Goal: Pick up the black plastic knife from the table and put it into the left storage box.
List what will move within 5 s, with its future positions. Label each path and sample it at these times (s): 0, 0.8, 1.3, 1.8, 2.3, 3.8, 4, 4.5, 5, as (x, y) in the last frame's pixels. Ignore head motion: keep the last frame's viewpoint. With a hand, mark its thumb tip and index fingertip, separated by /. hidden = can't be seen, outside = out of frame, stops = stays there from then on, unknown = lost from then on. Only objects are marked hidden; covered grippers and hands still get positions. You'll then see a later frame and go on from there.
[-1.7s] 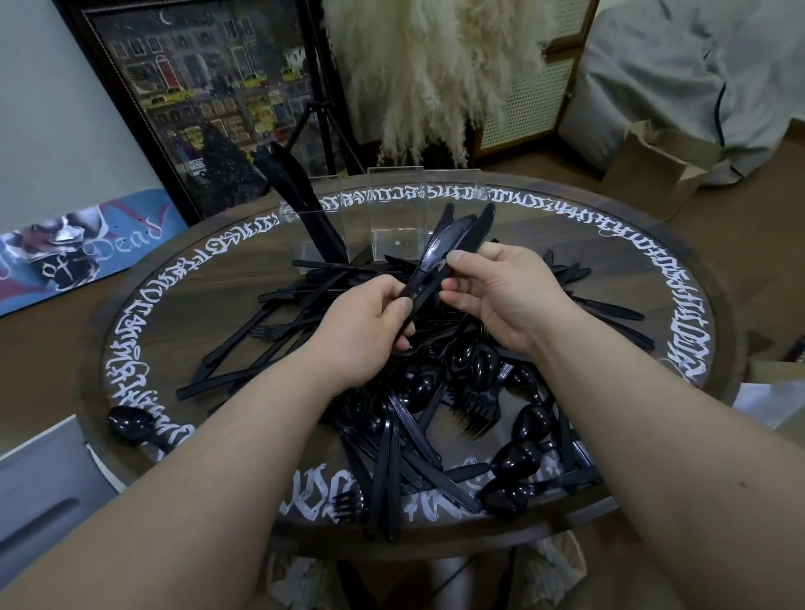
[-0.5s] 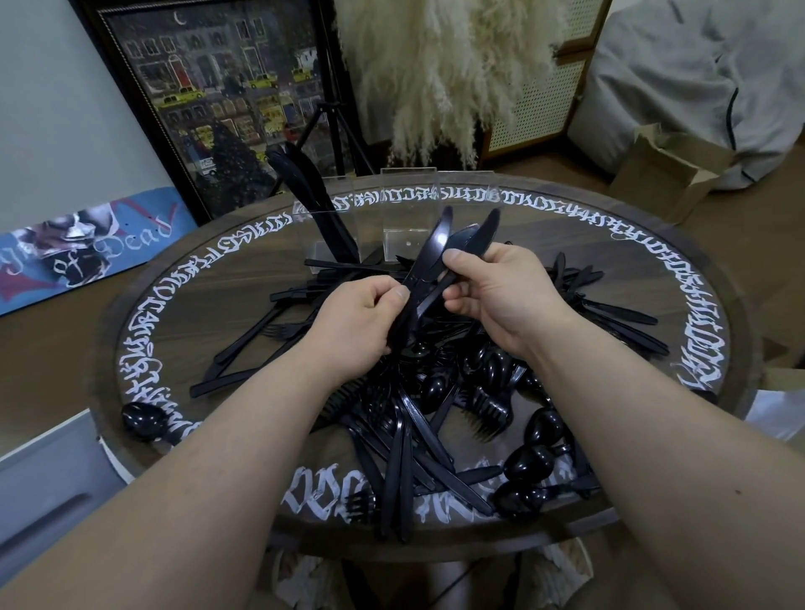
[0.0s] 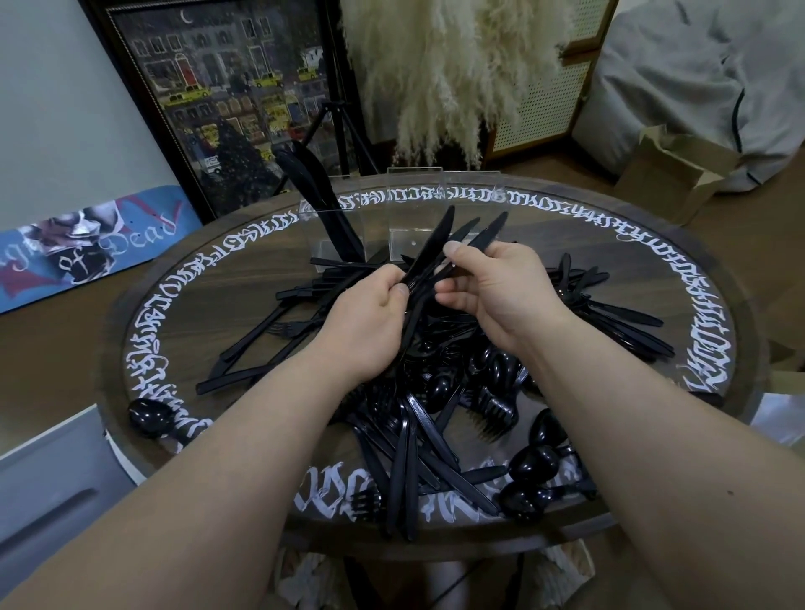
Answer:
bunch of black plastic knives: (431, 264) (421, 266) (415, 264) (407, 266) (350, 89) (311, 195) (307, 192) (306, 190) (330, 196)
left hand: (402, 280)/(413, 300) (395, 284)/(414, 312) (388, 284)/(406, 312) (380, 284)/(375, 322) (266, 202)/(266, 178) (274, 171)/(275, 144) (265, 153)/(282, 139) (273, 149)/(273, 147) (318, 214)/(298, 204)
right hand: (441, 246)/(438, 255) (432, 263)/(420, 255) (420, 265)/(413, 265) (421, 252)/(408, 239) (369, 73)/(352, 53) (312, 170)/(304, 174) (310, 167)/(303, 172) (317, 174)/(297, 168) (330, 180)/(323, 175)

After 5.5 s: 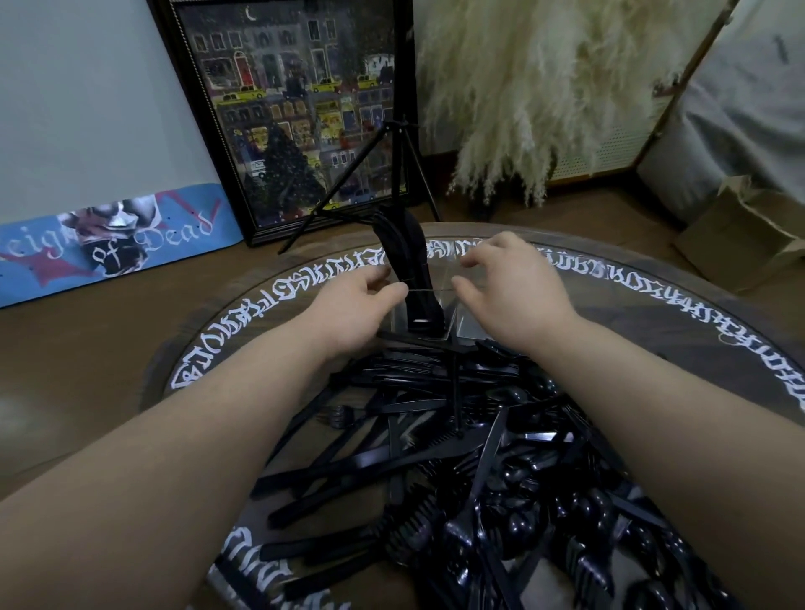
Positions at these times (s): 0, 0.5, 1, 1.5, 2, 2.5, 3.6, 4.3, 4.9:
bunch of black plastic knives: hidden hidden (301, 415) (289, 430) (275, 413) (288, 366) (191, 444) (211, 409) (314, 416)
left hand: (404, 282)/(405, 273) (336, 349)/(348, 321) (306, 422)/(294, 397) (342, 439)/(301, 406) (292, 421)/(276, 387) (281, 382)/(278, 380) (198, 465)/(198, 468) (218, 430)/(221, 430) (329, 429)/(338, 438)
right hand: (453, 270)/(461, 255) (459, 322)/(446, 307) (410, 417)/(400, 411) (389, 431)/(370, 407) (382, 423)/(365, 414) (372, 384)/(359, 374) (238, 536)/(215, 518) (302, 401)/(290, 391) (397, 431)/(375, 421)

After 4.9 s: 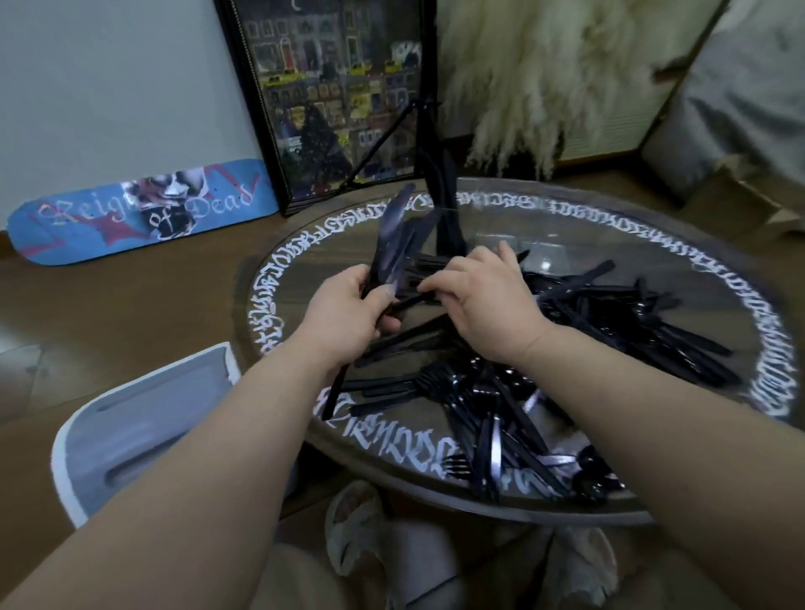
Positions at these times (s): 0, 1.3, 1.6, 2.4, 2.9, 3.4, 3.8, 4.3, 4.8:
bunch of black plastic knives: (381, 270) (533, 280) (550, 281) (524, 292) (523, 300) (504, 296) (503, 287) (507, 285) (524, 298)
few black plastic knives: (415, 299) (569, 316) (570, 300) (565, 295) (558, 305) (575, 292) (571, 298) (561, 304) (557, 299)
left hand: (390, 283)/(397, 284) (533, 293)/(529, 313) (553, 296)/(548, 317) (521, 302)/(519, 318) (512, 300)/(531, 269) (508, 310)/(495, 315) (519, 299)/(516, 297) (513, 297)/(514, 313) (538, 310)/(533, 324)
right hand: (437, 287)/(419, 285) (604, 278)/(597, 286) (611, 274)/(599, 266) (589, 265)/(587, 256) (586, 267)/(598, 261) (613, 266)/(621, 260) (608, 274)/(617, 270) (591, 269)/(598, 257) (582, 267)/(579, 252)

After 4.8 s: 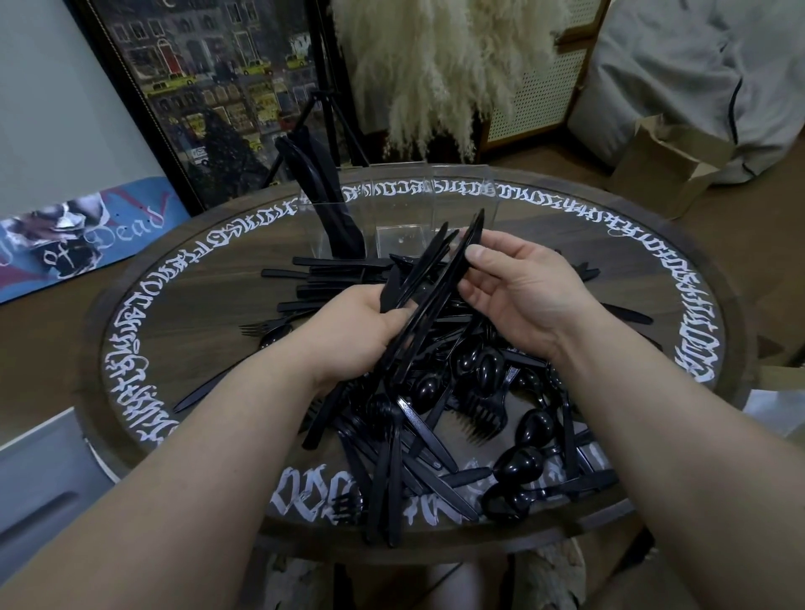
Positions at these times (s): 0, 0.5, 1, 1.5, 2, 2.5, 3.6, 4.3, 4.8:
bunch of black plastic knives: (402, 296) (395, 280) (399, 278) (416, 281) (403, 280) (408, 279) (373, 297) (340, 277) (393, 261)
few black plastic knives: (440, 292) (453, 289) (488, 301) (478, 306) (476, 302) (471, 306) (469, 314) (480, 312) (485, 310)
left hand: (423, 306)/(416, 325) (401, 282)/(414, 295) (402, 289)/(407, 313) (409, 291)/(419, 313) (400, 282)/(416, 297) (404, 283)/(418, 300) (387, 274)/(392, 291) (322, 255)/(352, 244) (388, 265)/(401, 270)
right hand: (462, 251)/(454, 233) (474, 253)/(476, 247) (484, 246)/(479, 247) (440, 235)/(459, 251) (452, 241)/(456, 246) (448, 236)/(447, 244) (432, 248)/(441, 261) (436, 274)/(427, 273) (432, 272)/(423, 260)

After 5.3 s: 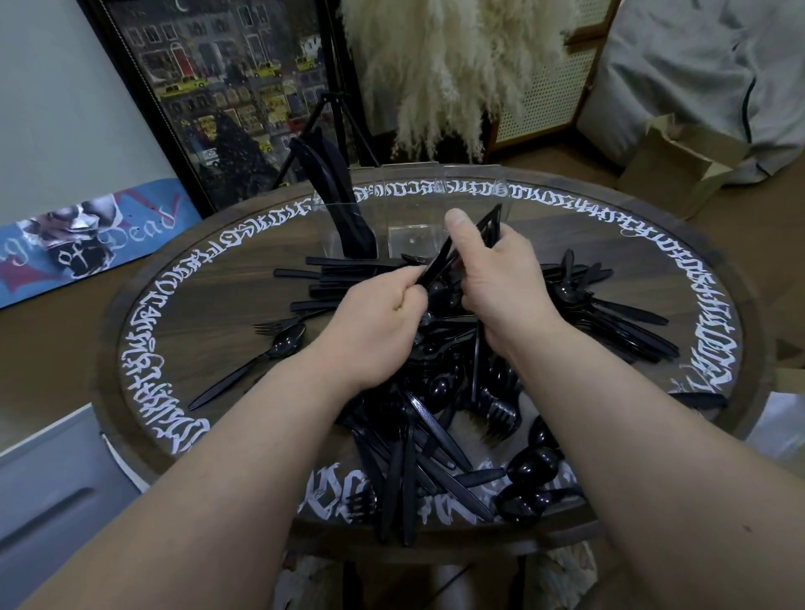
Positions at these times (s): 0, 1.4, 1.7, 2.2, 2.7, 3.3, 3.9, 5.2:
bunch of black plastic knives: (447, 267) (465, 288) (465, 289) (465, 288) (470, 277) (462, 284) (453, 272) (341, 138)
few black plastic knives: (478, 296) (464, 294) (465, 293) (465, 289) (470, 277) (462, 284) (453, 272) (340, 137)
left hand: (416, 284)/(434, 311) (431, 300)/(457, 316) (424, 306)/(447, 293) (453, 308)/(473, 277) (447, 301)/(460, 319) (457, 311)/(460, 279) (411, 257)/(430, 271) (310, 190)/(313, 175)
right hand: (448, 208)/(464, 247) (478, 198)/(489, 224) (477, 202)/(497, 229) (483, 205)/(487, 226) (503, 189)/(497, 209) (500, 208)/(493, 245) (511, 211)/(519, 232) (317, 118)/(333, 103)

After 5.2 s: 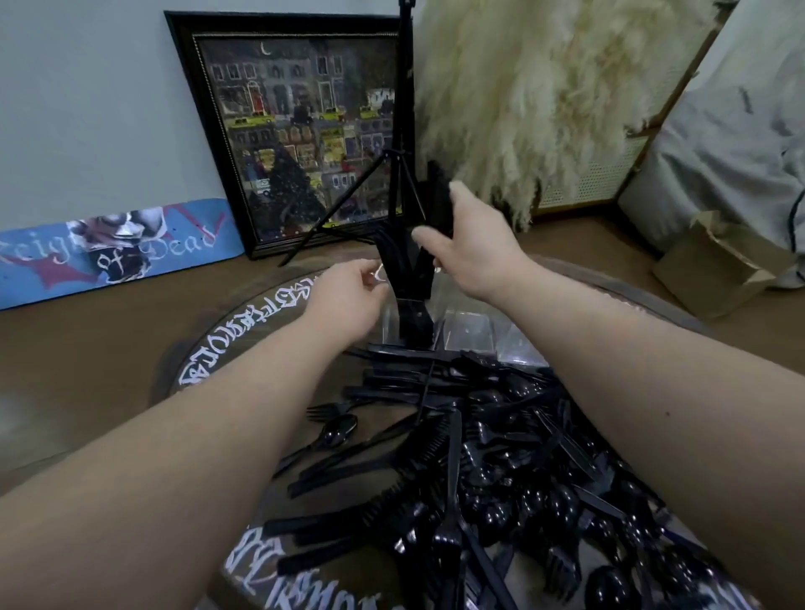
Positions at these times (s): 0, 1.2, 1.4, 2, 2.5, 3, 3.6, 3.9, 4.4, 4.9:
bunch of black plastic knives: (430, 245) (401, 285) (402, 286) stops
few black plastic knives: (430, 245) (400, 285) (402, 286) hidden hidden hidden hidden hidden hidden hidden
left hand: (385, 281)/(387, 262) (394, 283)/(395, 259) (395, 285)/(396, 263) (440, 421)/(419, 351) (469, 527)/(440, 442) (410, 464)/(384, 401) (360, 437)/(342, 381) (356, 446)/(341, 385) (345, 440)/(335, 376) (378, 470)/(388, 436)
right hand: (413, 226)/(429, 212) (405, 239)/(401, 244) (409, 247)/(404, 248) (484, 405)/(469, 364) (553, 456)/(541, 431) (484, 436)/(478, 417) (380, 406)/(386, 360) (392, 400)/(395, 375) (386, 433)/(359, 404) (462, 535)/(442, 466)

